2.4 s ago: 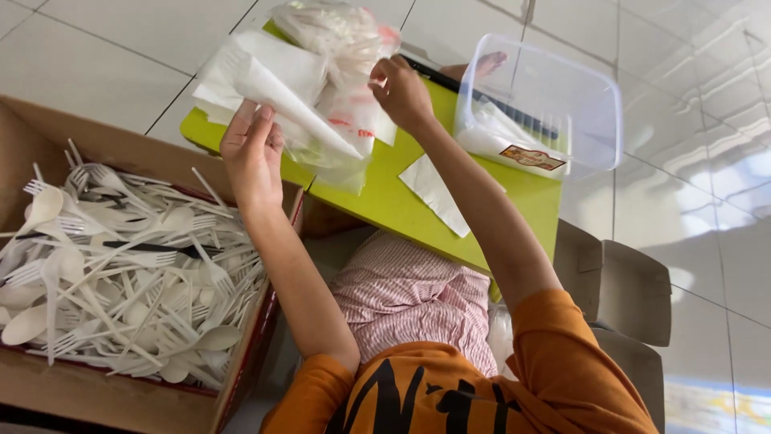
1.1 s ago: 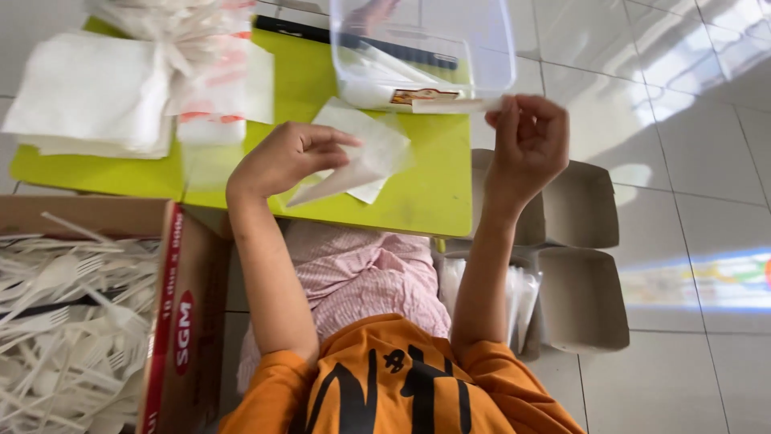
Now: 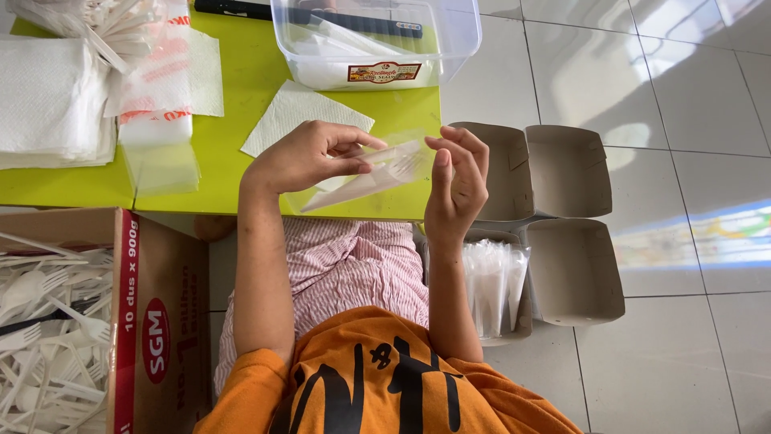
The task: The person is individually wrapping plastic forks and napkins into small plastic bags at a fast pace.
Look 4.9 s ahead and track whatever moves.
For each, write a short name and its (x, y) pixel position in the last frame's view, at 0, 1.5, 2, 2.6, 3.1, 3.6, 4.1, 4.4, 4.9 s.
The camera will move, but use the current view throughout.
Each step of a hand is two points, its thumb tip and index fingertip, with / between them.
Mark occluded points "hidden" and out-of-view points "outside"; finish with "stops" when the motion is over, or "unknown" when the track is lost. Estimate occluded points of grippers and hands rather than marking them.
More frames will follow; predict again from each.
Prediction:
clear packet with fork and napkin: (365, 178) (499, 276) hidden hidden hidden hidden hidden hidden hidden
clear packet with fork and napkin: hidden hidden hidden hidden hidden (351, 21) outside outside outside
left hand: (365, 170)/(381, 149) (480, 272)/(478, 274) (481, 277)/(482, 278) (488, 299)/(494, 283) (469, 60)/(469, 36) (390, 71)/(394, 34) (390, 74)/(396, 39) (391, 78)/(392, 36) outside
right hand: (443, 147)/(426, 140) (530, 268)/(532, 259) (531, 280)/(535, 270) (497, 307)/(500, 310) (464, 93)/(471, 51) (396, 42)/(403, 35) (387, 40)/(400, 1) outside outside

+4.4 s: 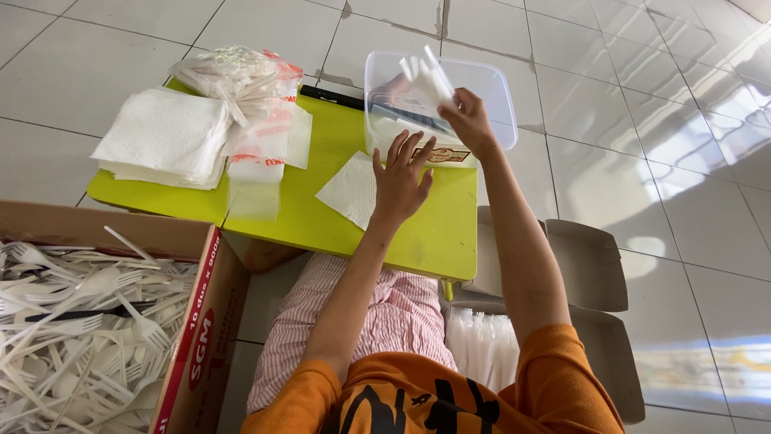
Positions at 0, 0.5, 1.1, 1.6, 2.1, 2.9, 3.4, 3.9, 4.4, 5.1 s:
clear packet with fork and napkin: (431, 81) (348, 62) (93, 160) (108, 178) (120, 174) (324, 170) (482, 213) (566, 236) (560, 237) (561, 240)
paper-wrapped toothpick: hidden hidden hidden hidden (242, 92) (363, 74) (546, 139) (516, 202) hidden hidden
left hand: (430, 172)/(435, 142) (353, 114)/(315, 71) (48, 171)/(69, 157) (67, 173)/(91, 161) (91, 169)/(113, 159) (326, 159)/(333, 139) (450, 201)/(453, 187) (497, 227)/(502, 224) (505, 220)/(501, 229) (507, 220)/(494, 239)
right hand: (437, 108)/(442, 102) (371, 98)/(373, 71) (276, 106)/(275, 99) (249, 111)/(259, 102) (263, 93)/(262, 93) (403, 54)/(399, 45) (582, 122)/(593, 108) (538, 192)/(542, 178) (529, 201)/(524, 197) (523, 205)/(521, 194)

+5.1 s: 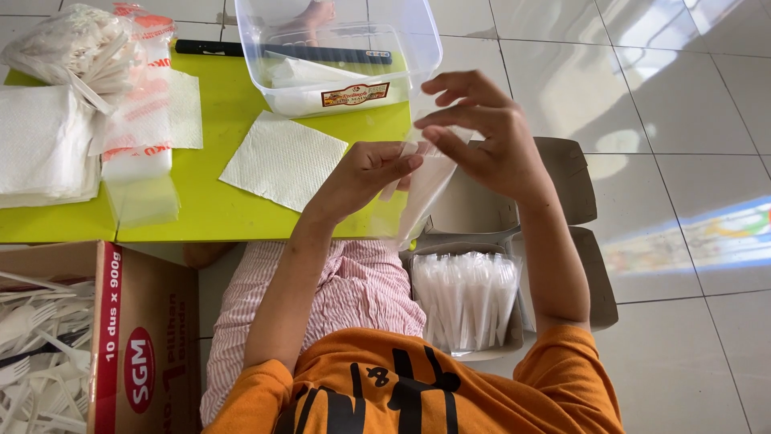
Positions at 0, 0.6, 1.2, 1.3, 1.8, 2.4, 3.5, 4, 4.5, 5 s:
clear packet with fork and napkin: (423, 187) (477, 187) (465, 270) (457, 273) hidden hidden hidden hidden hidden hidden
clear packet with fork and napkin: hidden hidden hidden hidden hidden hidden outside (52, 75) (11, 164) (26, 172)
left hand: (416, 159)/(412, 183) (467, 182)/(475, 163) (463, 228)/(466, 226) (453, 231)/(457, 230) (459, 300)/(455, 299) (439, 182)/(447, 190) (253, 81)/(246, 59) (50, 99)/(9, 74) outside outside
right hand: (422, 139)/(420, 126) (486, 213)/(542, 164) (463, 290)/(465, 281) (458, 297)/(463, 292) (448, 305)/(459, 306) (422, 180)/(423, 168) outside (106, 132)/(49, 43) (82, 94)/(94, 84) (111, 106)/(115, 99)

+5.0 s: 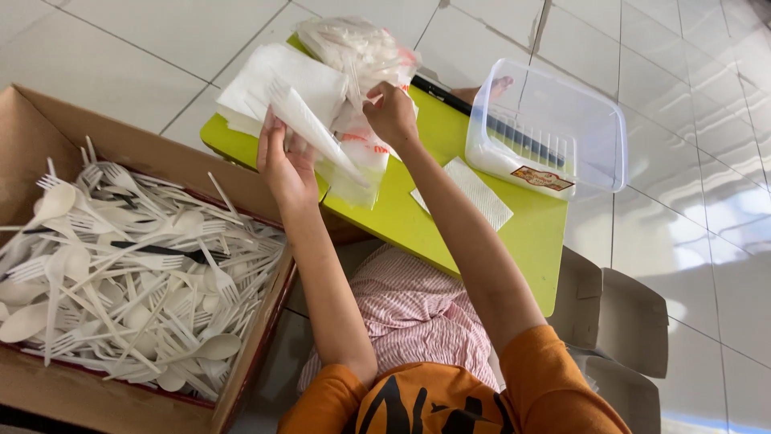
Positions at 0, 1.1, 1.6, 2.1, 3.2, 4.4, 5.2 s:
clear packet with fork and napkin: (313, 133) (363, 164) (475, 232) (562, 282) (595, 319) (597, 325) (569, 367)
paper-wrapped toothpick: hidden (404, 88) (548, 230) (620, 281) hidden hidden hidden
left hand: (279, 124)/(272, 107) (350, 145)/(352, 132) (489, 221)/(496, 210) (581, 280)/(581, 275) (623, 305)/(619, 302) (631, 308)/(628, 299) (601, 342)/(606, 345)
right hand: (366, 106)/(368, 102) (430, 92)/(429, 95) (580, 236)/(580, 240) (650, 289)/(647, 289) (648, 306)/(651, 301) (644, 320)/(627, 299) (556, 390)/(556, 374)

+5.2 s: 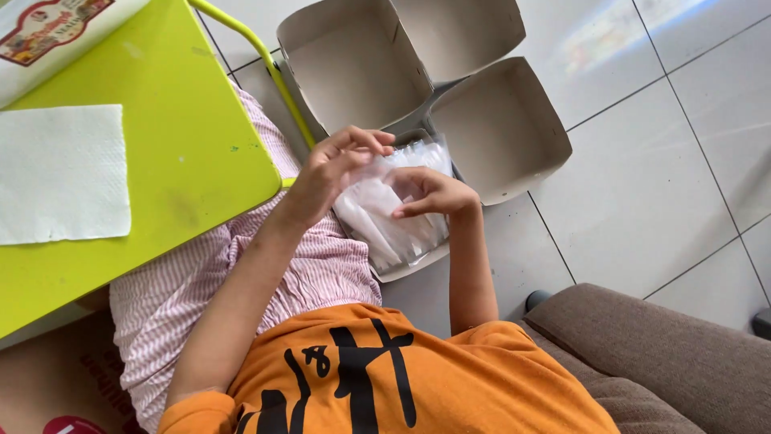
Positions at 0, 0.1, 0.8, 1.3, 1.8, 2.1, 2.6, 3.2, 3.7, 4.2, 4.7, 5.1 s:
clear packet with fork and napkin: (376, 199) (376, 187) (375, 159) (383, 188) hidden hidden hidden hidden hidden hidden hidden hidden
left hand: (368, 154)/(382, 147) (370, 158)/(373, 134) (389, 142)/(373, 151) (387, 196)/(391, 167) (396, 203)/(401, 159) (408, 232)/(425, 198) (369, 133)/(395, 109) outside outside outside unknown
right hand: (395, 221)/(388, 201) (392, 206)/(397, 198) (368, 182)/(379, 141) (393, 195)/(388, 190) (455, 196)/(462, 101) (604, 158)/outside (592, 68)/outside unknown

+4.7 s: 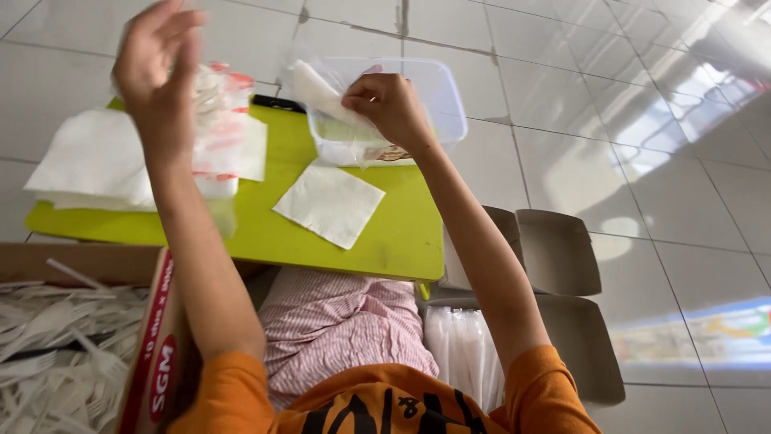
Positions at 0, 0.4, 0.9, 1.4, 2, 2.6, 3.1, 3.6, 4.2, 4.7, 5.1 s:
clear packet with fork and napkin: (328, 99) (55, 131) outside outside (137, 266) (329, 275) (360, 278) (355, 284) (499, 316) (487, 341) hidden
paper-wrapped toothpick: hidden hidden hidden (154, 79) (303, 225) (373, 277) hidden hidden hidden hidden hidden
left hand: (226, 53)/(206, 25) (140, 129)/(133, 118) (43, 168)/(28, 155) (45, 168)/(62, 134) (257, 262)/(298, 233) (349, 288)/(361, 291) (365, 292)/(378, 293) (363, 302)/(374, 300) (488, 332)/(499, 320) (468, 361)/(466, 358) (467, 352)/(474, 333)
right hand: (344, 104)/(343, 99) (204, 126)/(211, 135) (161, 146)/(170, 133) (180, 83)/(181, 80) (338, 206)/(326, 207) (389, 283)/(390, 279) (408, 304)/(402, 290) (400, 307)/(401, 301) (528, 317)/(554, 299) (490, 336)/(493, 308) (511, 346)/(516, 340)

